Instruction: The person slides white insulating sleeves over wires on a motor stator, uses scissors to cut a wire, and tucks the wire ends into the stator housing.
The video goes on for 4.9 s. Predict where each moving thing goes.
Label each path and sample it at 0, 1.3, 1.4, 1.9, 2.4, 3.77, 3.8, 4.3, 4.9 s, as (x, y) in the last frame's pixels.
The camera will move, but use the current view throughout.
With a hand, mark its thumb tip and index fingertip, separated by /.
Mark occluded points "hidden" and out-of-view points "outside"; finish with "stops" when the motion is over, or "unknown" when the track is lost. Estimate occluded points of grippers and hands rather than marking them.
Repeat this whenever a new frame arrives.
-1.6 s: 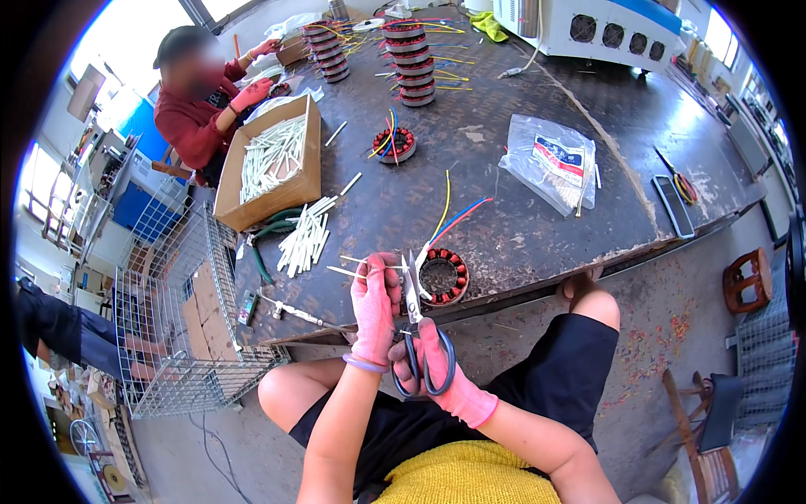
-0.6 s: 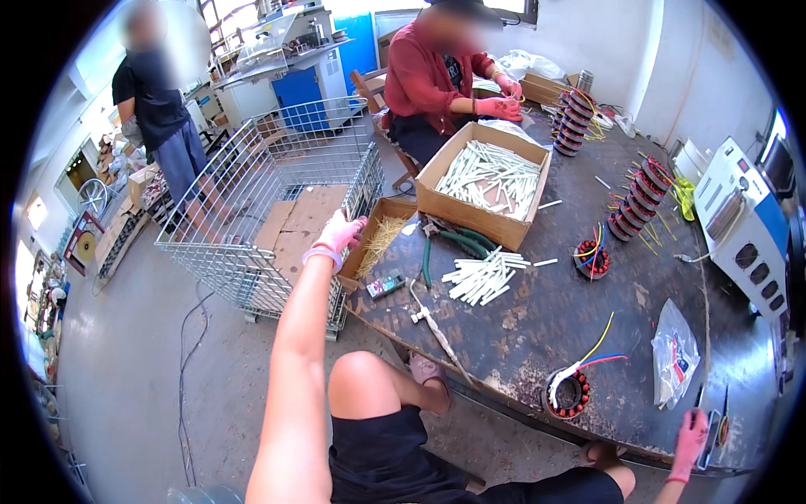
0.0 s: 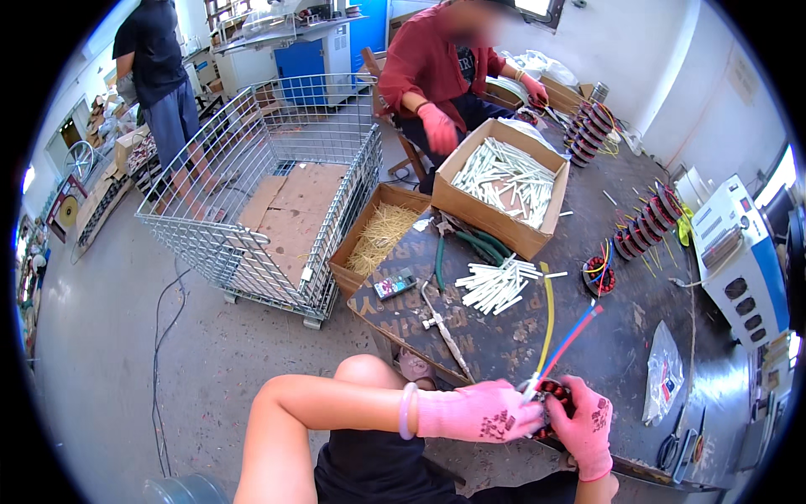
red-wound stator with sleeved wires: (549, 408) hidden hidden (313, 271) stops
red-wound stator with colored wires: (598, 276) (598, 276) (601, 285) (565, 379) (562, 383) (566, 397) (566, 395) (561, 388) (573, 391)
left hand: (507, 425)/(542, 416) (301, 232)/(295, 224) (325, 228)/(322, 214) (531, 348)/(545, 315) (549, 377)/(557, 358) (550, 406)/(555, 396) (552, 407)/(557, 396) (554, 396)/(551, 390) (567, 401)/(565, 398)
right hand: (554, 398)/(564, 381) (611, 302)/(615, 301) (612, 285)/(618, 291) (580, 370)/(583, 371) (557, 382)/(565, 386) (598, 400)/(594, 390) (598, 398)/(594, 389) (602, 396)/(603, 385) (617, 395)/(611, 382)

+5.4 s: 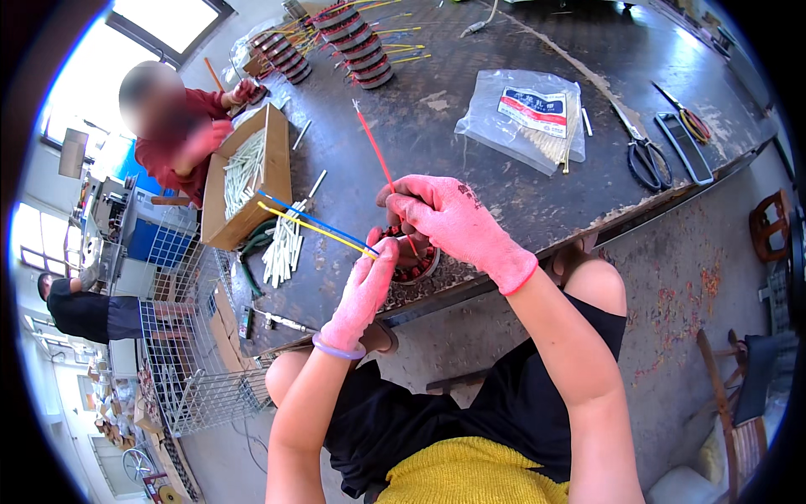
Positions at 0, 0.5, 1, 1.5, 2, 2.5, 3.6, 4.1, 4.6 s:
red-wound stator with colored wires: (409, 253) (409, 252) (407, 256) (413, 255) hidden hidden (397, 261) (435, 256) (458, 253)
left hand: (389, 244)/(413, 243) (405, 250)/(415, 235) (408, 240)/(427, 229) (421, 237)/(438, 237) (452, 234)/(474, 213) (451, 233)/(470, 222) (399, 233)/(392, 218) (437, 228)/(455, 208) (473, 238)/(476, 218)
right hand: (397, 201)/(388, 204) (398, 196)/(392, 200) (415, 192)/(404, 193) (441, 175)/(436, 174) (242, 175)/(254, 167) (284, 196)/(286, 184) (296, 183)/(301, 174) (272, 185)/(281, 179) (266, 177)/(273, 170)

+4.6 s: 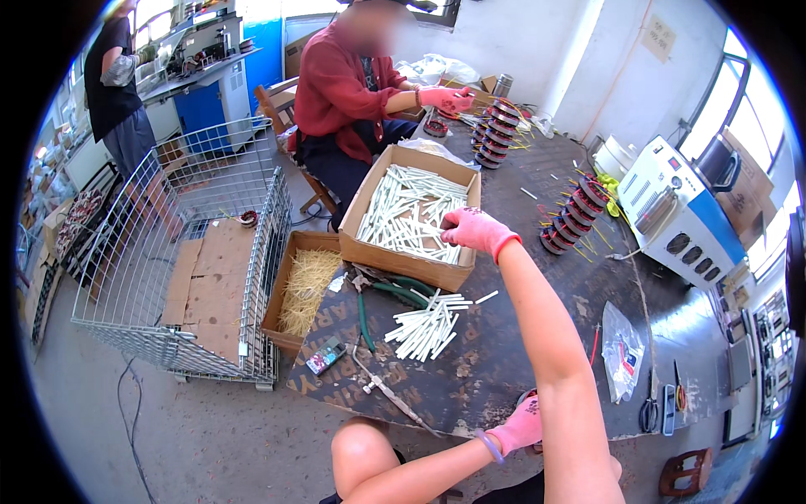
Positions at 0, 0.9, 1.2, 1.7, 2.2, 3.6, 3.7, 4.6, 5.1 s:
bunch of three white sleeves: (448, 234) (572, 405) (554, 415) (557, 402) (558, 401) (576, 398) (597, 390) (656, 344) (660, 350)
right hand: (442, 238)/(447, 235) (584, 422)/(577, 419) (563, 437)/(555, 429) (556, 418)/(550, 422) (554, 412)/(552, 403) (565, 399)/(564, 398) (589, 389)/(584, 387) (651, 338)/(642, 341) (652, 346)/(644, 352)

